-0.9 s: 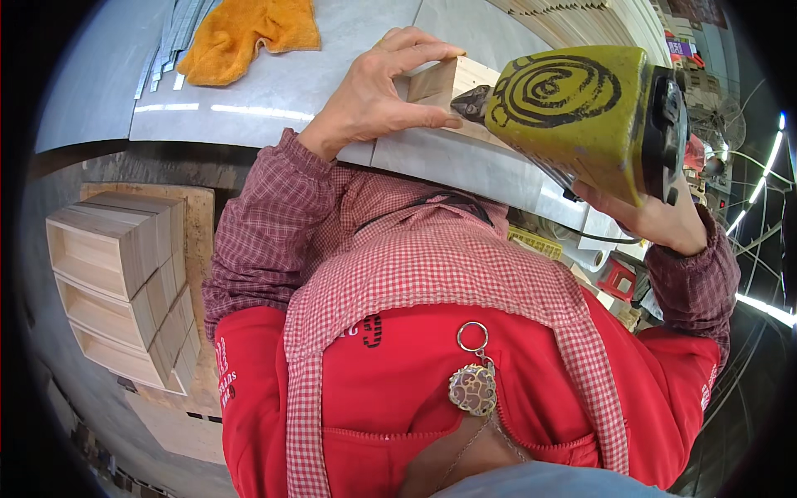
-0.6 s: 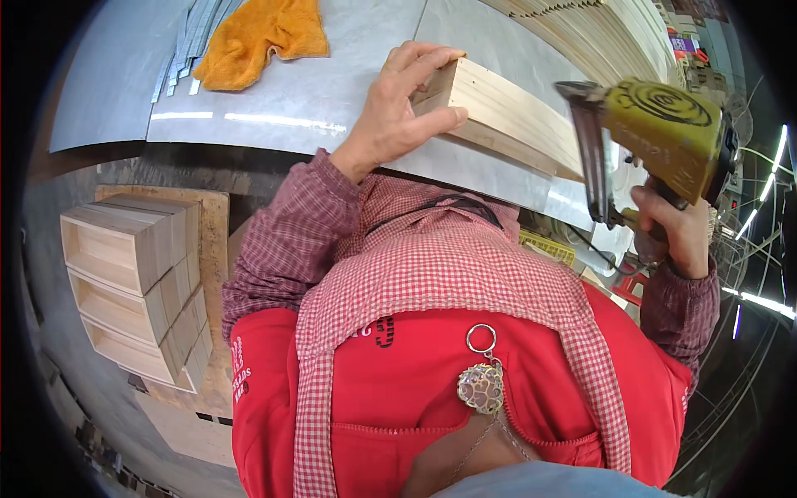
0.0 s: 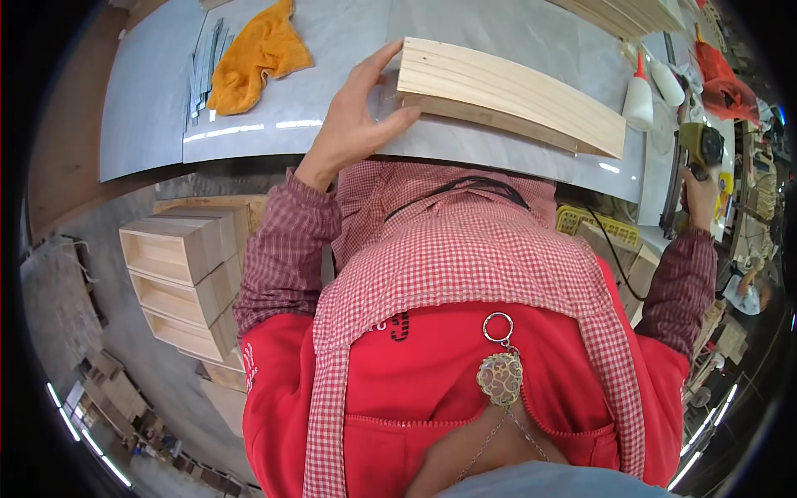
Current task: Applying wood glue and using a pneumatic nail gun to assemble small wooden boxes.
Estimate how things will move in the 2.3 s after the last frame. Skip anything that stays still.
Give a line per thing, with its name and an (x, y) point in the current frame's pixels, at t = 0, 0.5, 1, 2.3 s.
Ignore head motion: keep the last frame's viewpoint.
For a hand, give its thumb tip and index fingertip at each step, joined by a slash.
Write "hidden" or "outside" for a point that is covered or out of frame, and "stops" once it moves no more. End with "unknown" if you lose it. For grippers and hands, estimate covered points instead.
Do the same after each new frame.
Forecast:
rectangular wooden box frame: (513, 97) (520, 77) (527, 68) (526, 73)
yellow pneumatic nail gun: (695, 168) (675, 146) (695, 168) (695, 168)
left hand: (407, 90)/(401, 46) (418, 38)/(410, 39) (409, 47)/(405, 10) (412, 21)/(400, 45)
right hand: (685, 168)/(689, 175) (664, 153)/(678, 156) (640, 101)/(614, 98) (627, 96)/(611, 85)

